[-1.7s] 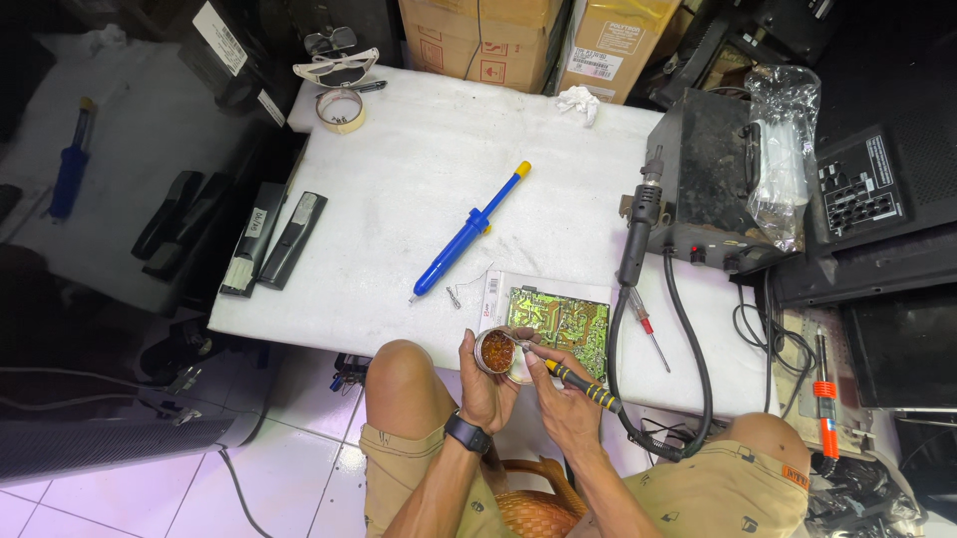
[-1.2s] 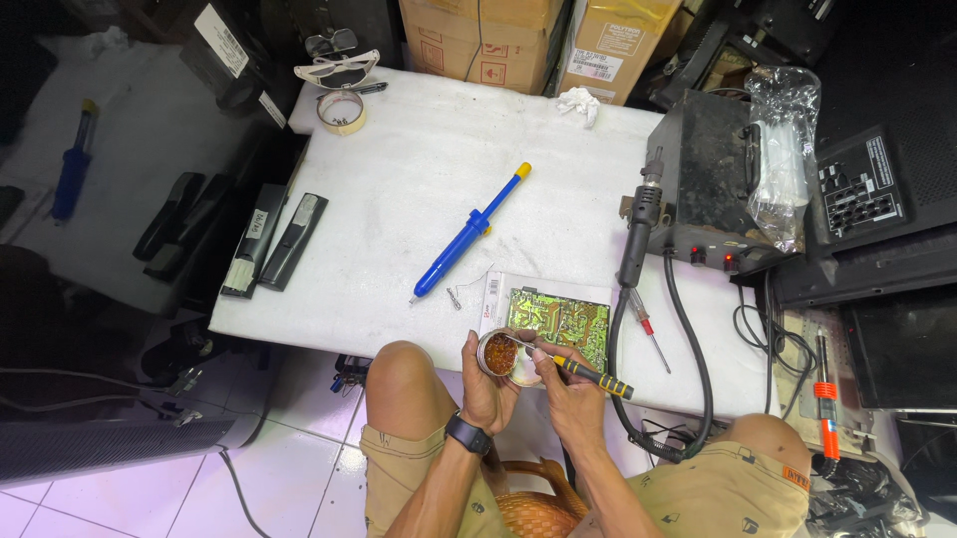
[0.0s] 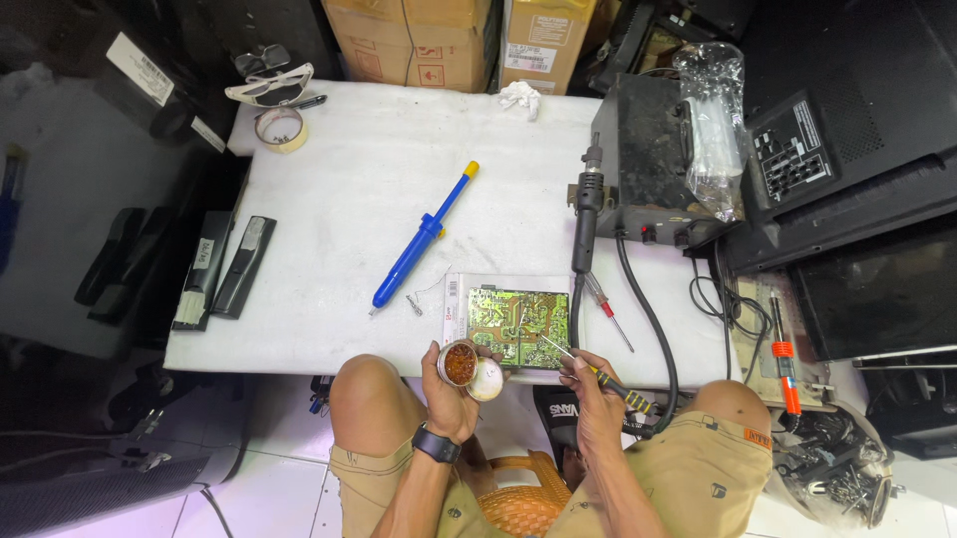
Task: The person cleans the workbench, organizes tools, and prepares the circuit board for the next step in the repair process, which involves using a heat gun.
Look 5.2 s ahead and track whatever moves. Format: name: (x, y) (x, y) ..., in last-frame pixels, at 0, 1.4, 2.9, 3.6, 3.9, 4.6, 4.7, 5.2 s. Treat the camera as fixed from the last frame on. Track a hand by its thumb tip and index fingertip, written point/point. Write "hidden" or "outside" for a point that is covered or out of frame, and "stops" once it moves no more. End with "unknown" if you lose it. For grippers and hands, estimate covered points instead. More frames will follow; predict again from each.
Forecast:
yellow and black screwdriver: (607, 383) (588, 379) (539, 412) (528, 411) (526, 411) (517, 423) stops
left hand: (431, 344)/(470, 346) (423, 349)/(462, 337) (438, 338)/(450, 355) stops
right hand: (576, 360)/(575, 352) (564, 362)/(559, 352) (524, 403)/(522, 379) (514, 399)/(512, 377) (512, 402)/(510, 378) (508, 409)/(497, 388) stops

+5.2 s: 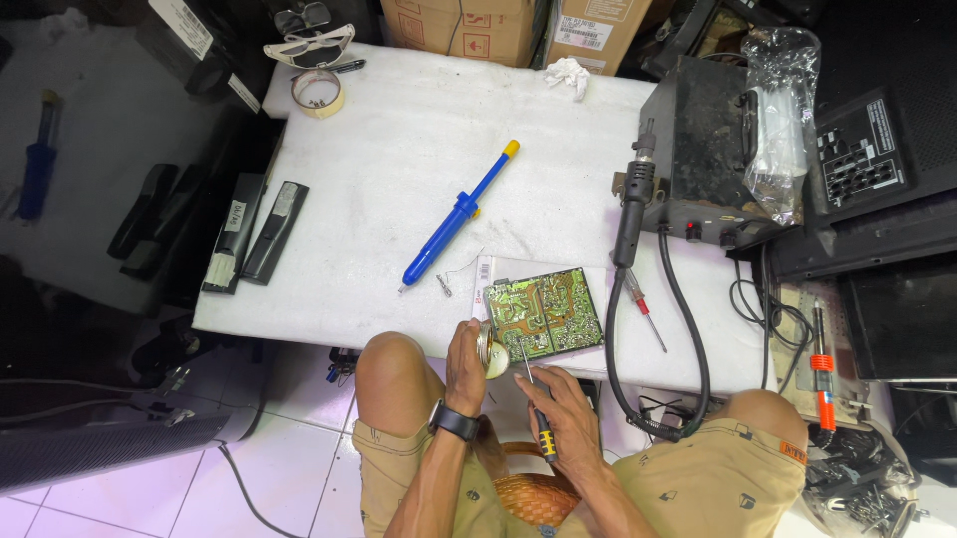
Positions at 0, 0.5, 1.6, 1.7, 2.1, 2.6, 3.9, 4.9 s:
yellow and black screwdriver: (540, 414) (542, 411) (574, 400) (570, 398) (569, 398) (575, 405) (549, 405) (579, 415)
left hand: (469, 324)/(476, 346) (467, 324)/(478, 343) (446, 326)/(474, 324) (442, 327)/(464, 321) (444, 323)/(471, 320) (438, 326)/(478, 331) (461, 330)/(494, 337) (446, 329)/(480, 330)
right hand: (538, 401)/(518, 377) (533, 399)/(523, 375) (549, 386)/(544, 367) (545, 382)/(536, 363) (546, 382)/(539, 366) (551, 387)/(540, 371) (525, 386)/(516, 375) (558, 400)/(547, 386)

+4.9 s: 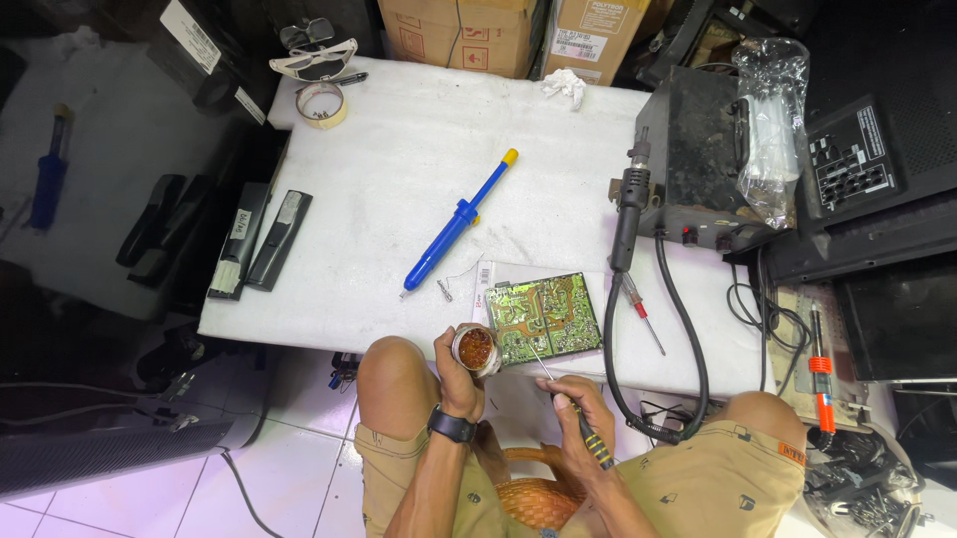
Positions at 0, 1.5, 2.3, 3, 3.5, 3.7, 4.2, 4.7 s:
yellow and black screwdriver: (579, 415) (546, 409) (545, 411) (549, 413) (562, 395) (559, 389) (567, 383) (572, 385)
right hand: (558, 401)/(547, 387) (535, 397)/(524, 377) (538, 404)/(525, 381) (538, 404)/(526, 382) (538, 387)/(530, 367) (532, 370)/(521, 364) (543, 367)/(529, 358) (548, 372)/(536, 361)

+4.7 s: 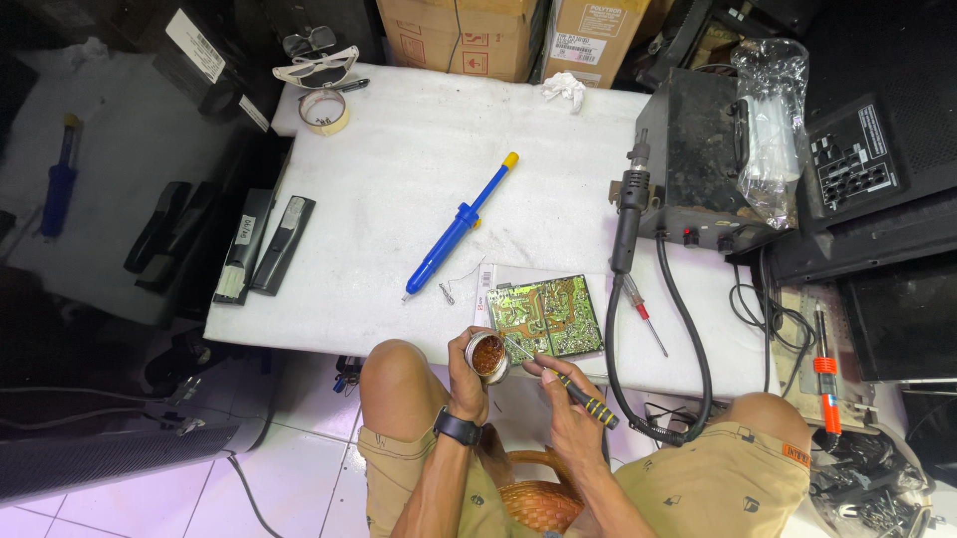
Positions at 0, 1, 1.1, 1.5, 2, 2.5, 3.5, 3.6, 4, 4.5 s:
yellow and black screwdriver: (571, 387) (550, 408) (549, 410) (543, 414) (543, 419) (544, 412) (545, 415) (541, 422) (546, 414) (551, 413)
right hand: (547, 374)/(536, 363) (533, 400)/(531, 377) (533, 402)/(528, 379) (533, 402)/(523, 382) (537, 410)/(519, 391) (537, 409)/(524, 387) (534, 406)/(528, 385) (530, 414)/(522, 388) (531, 408)/(525, 384) (531, 409)/(529, 382)

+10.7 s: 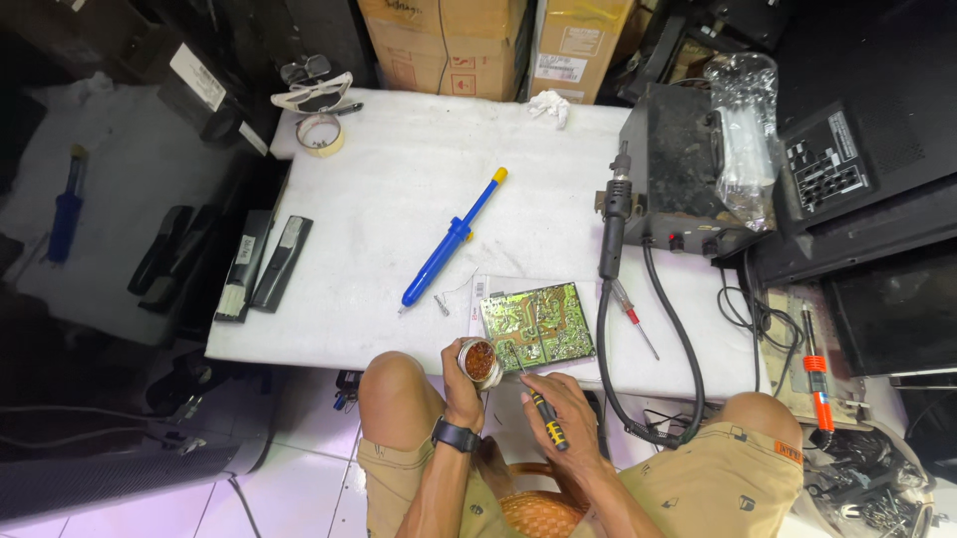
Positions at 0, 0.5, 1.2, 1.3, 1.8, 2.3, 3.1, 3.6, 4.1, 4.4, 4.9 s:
small round jar of brown flux: (477, 360) (477, 360) (479, 358) (480, 358) (480, 358) (481, 358) (503, 361) (508, 362) (517, 362) (521, 349) (515, 342)
yellow and black screwdriver: (540, 403) (550, 408) (541, 406) (537, 402) (545, 402) (555, 413) (545, 379) (546, 374) (553, 374) (553, 372) (537, 363)
left hand: (454, 342)/(476, 343) (452, 343)/(471, 347) (453, 343)/(476, 344) (454, 342)/(481, 344) (455, 343)/(478, 345) (453, 344)/(476, 345) (485, 342)/(510, 344) (497, 347)/(522, 338) (507, 346)/(518, 322) (522, 358)/(523, 325) (515, 334)/(509, 321)
right hand: (525, 397)/(522, 376) (532, 402)/(531, 381) (524, 401)/(523, 378) (521, 398)/(519, 376) (530, 397)/(527, 375) (536, 402)/(533, 380) (510, 388)/(525, 342) (515, 392)/(520, 342) (517, 389)/(521, 343) (531, 375)/(535, 334) (562, 376)/(524, 325)

